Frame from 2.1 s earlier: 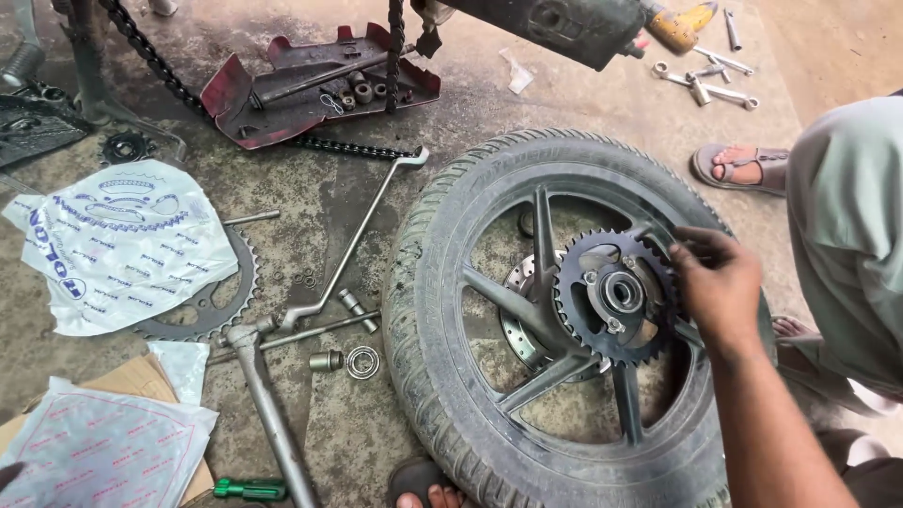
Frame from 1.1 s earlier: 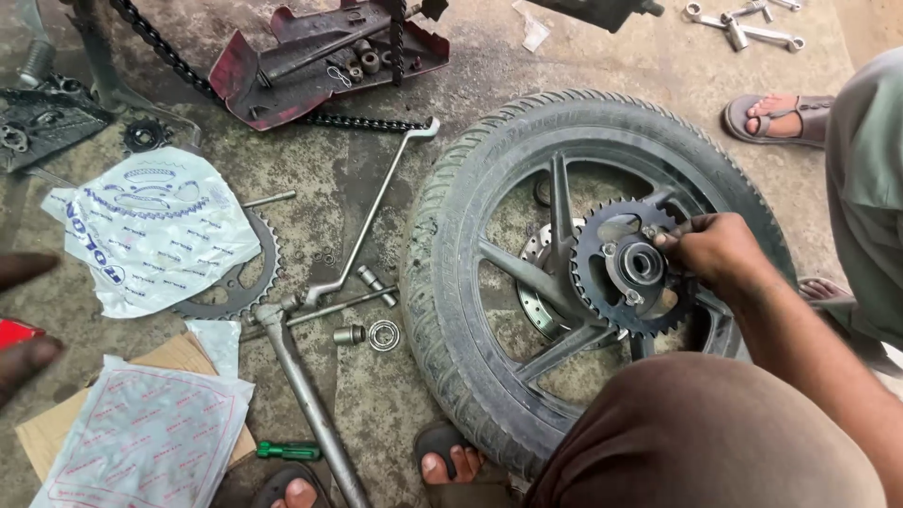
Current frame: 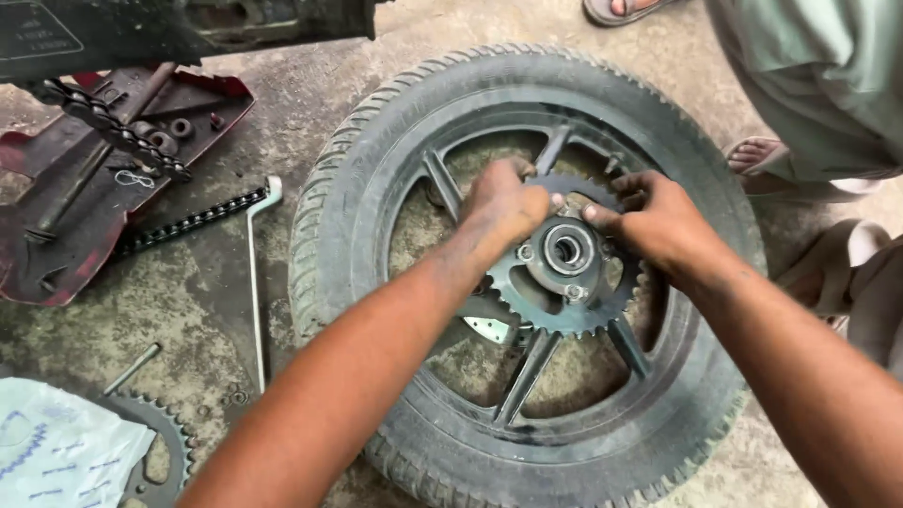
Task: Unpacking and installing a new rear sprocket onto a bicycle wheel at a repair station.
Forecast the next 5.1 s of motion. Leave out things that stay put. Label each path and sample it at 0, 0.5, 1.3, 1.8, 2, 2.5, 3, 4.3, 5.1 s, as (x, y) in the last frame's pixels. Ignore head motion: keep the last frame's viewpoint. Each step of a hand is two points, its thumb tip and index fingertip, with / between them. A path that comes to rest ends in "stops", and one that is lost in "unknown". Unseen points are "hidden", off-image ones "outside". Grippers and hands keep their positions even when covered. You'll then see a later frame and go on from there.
new black sprocket: (567, 255) (571, 256) (577, 255) (578, 262) (576, 260) (581, 258) (568, 265) (553, 275) (553, 275)
long steel rod: hidden hidden hidden hidden hidden hidden hidden (327, 398) (406, 398)
left hand: (557, 200)/(531, 171) (560, 194)/(537, 174) (577, 197)/(558, 181) (576, 209)/(554, 182) (576, 214)/(551, 183) (572, 212)/(562, 186) (572, 214)/(537, 169) (291, 438)/(296, 408) (452, 378)/(443, 380)
right hand: (582, 211)/(607, 192) (585, 209)/(594, 207) (593, 212)/(603, 205) (596, 211)/(603, 204) (591, 210)/(597, 213) (595, 208)/(603, 205) (590, 223)/(640, 200) (524, 470)/(514, 436) (464, 444)/(431, 415)

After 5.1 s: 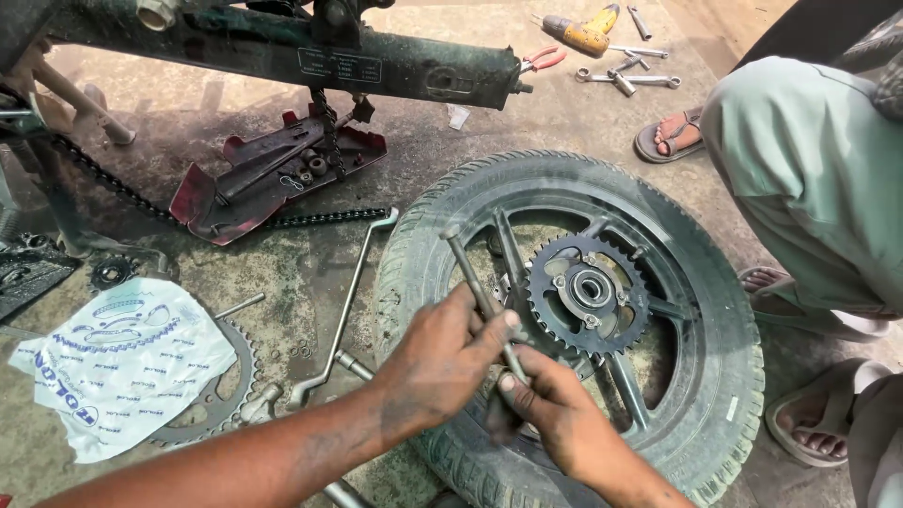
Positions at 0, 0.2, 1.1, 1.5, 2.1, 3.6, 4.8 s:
long steel rod: (487, 308) (595, 303) (617, 278) (615, 271) (666, 209) (639, 211) (647, 213)
left hand: (508, 320)/(495, 331) (462, 341)/(452, 322) (415, 341)/(412, 326) (419, 345)/(413, 330) (418, 358)/(415, 331) (413, 356)/(408, 330) (417, 360)/(411, 337)
right hand: (501, 387)/(476, 367) (608, 356)/(607, 327) (662, 351)/(665, 306) (657, 334)/(653, 302) (669, 213)/(676, 206) (655, 193)/(665, 194) (646, 228)/(654, 221)

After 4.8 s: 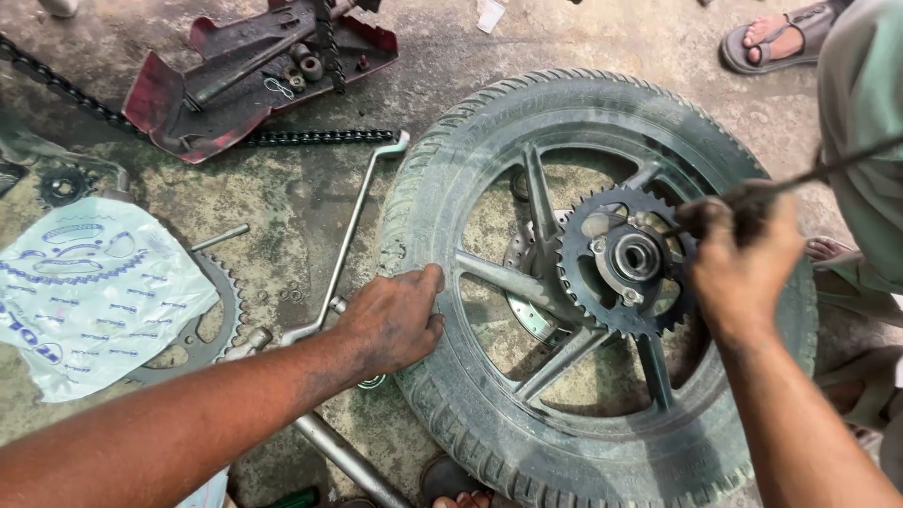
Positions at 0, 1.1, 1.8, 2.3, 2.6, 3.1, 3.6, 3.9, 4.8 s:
long steel rod: (783, 186) hidden hidden hidden (569, 424) (361, 460) (335, 472) stops
white Rolon plastic bag with blue print: (96, 294) (96, 294) (114, 353) (131, 348) (131, 368) (98, 354) (12, 321) stops
left hand: (433, 321)/(426, 294) (95, 319)/(109, 260) (86, 271)/(56, 259) (109, 251)/(72, 226) (123, 287)/(107, 272) (183, 436)/(197, 375) (147, 414)/(138, 399) (137, 417)/(161, 385) (280, 415)/(279, 383)

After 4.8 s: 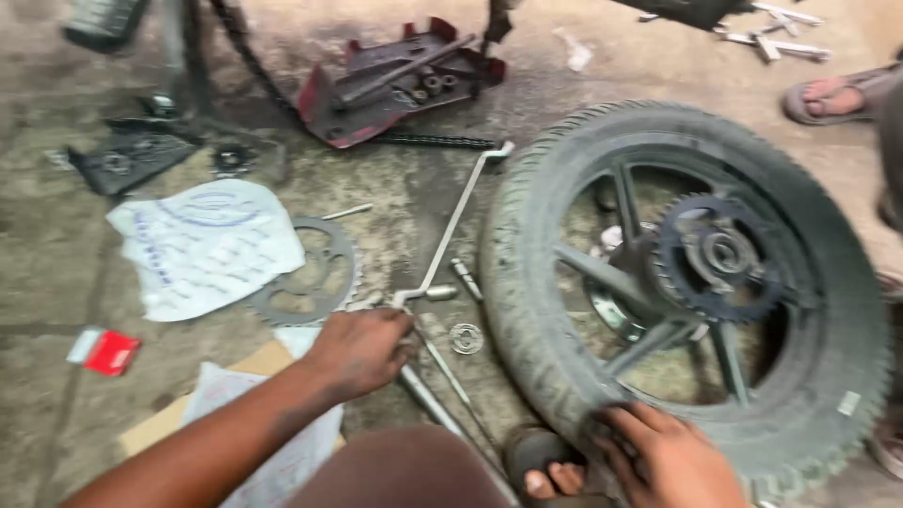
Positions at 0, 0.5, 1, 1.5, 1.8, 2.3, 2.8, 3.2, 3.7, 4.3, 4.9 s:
left hand: (397, 350)/(396, 326) (399, 287)/(409, 272) (556, 341)/(553, 329) (535, 365)/(535, 356) (465, 316)/(464, 319) (468, 339)/(467, 343) (468, 339)/(464, 339) (470, 340)/(457, 341) (385, 330)/(388, 312) (356, 293)/(361, 281) (415, 274)/(402, 272)
right hand: (602, 448)/(595, 408) (665, 477)/(663, 462) (588, 375)/(593, 322) (694, 302)/(695, 285) (703, 301)/(708, 281) (711, 303)/(705, 287) (709, 302)/(725, 302) (702, 285)/(733, 315) (717, 297)/(738, 317) (706, 314)/(732, 325) (691, 349)/(683, 328)

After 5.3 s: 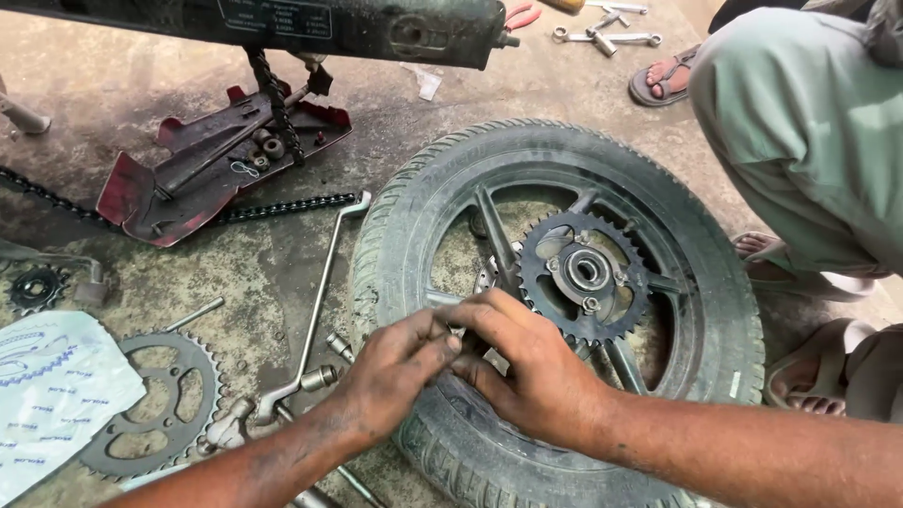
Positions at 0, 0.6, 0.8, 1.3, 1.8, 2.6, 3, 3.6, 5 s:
small steel nut: (457, 333) (575, 234) (574, 240) hidden hidden hidden hidden hidden hidden
left hand: (448, 339)/(451, 349) (414, 436)/(410, 410) (412, 435)/(412, 411) (412, 435)/(412, 409) (418, 424)/(420, 402) (490, 351)/(538, 289) (487, 344)/(540, 293) (482, 349)/(539, 293) (283, 353)/(285, 346)
right hand: (454, 375)/(440, 316) (593, 236)/(585, 222) (582, 244)/(581, 230) (593, 246)/(591, 238) (570, 244)/(588, 245) (578, 253)/(584, 236) (571, 243)/(598, 246) (571, 245)/(595, 259) (588, 256)/(613, 277)

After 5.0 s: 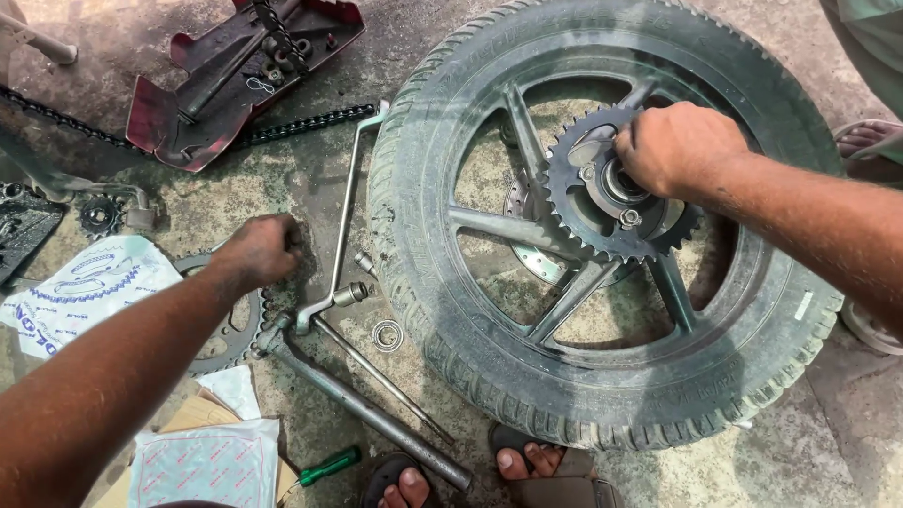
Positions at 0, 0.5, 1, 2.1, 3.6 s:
small steel nut: hidden hidden hidden (532, 246) (660, 125)
left hand: (292, 262)/(294, 254) (273, 310)/(282, 281) (269, 291)/(274, 263) (516, 246)/(521, 230) (492, 321)/(486, 320)
right hand: (619, 135)/(651, 161) (617, 145)/(649, 167) (657, 161)/(675, 180) (536, 255)/(514, 236) (670, 138)/(661, 126)

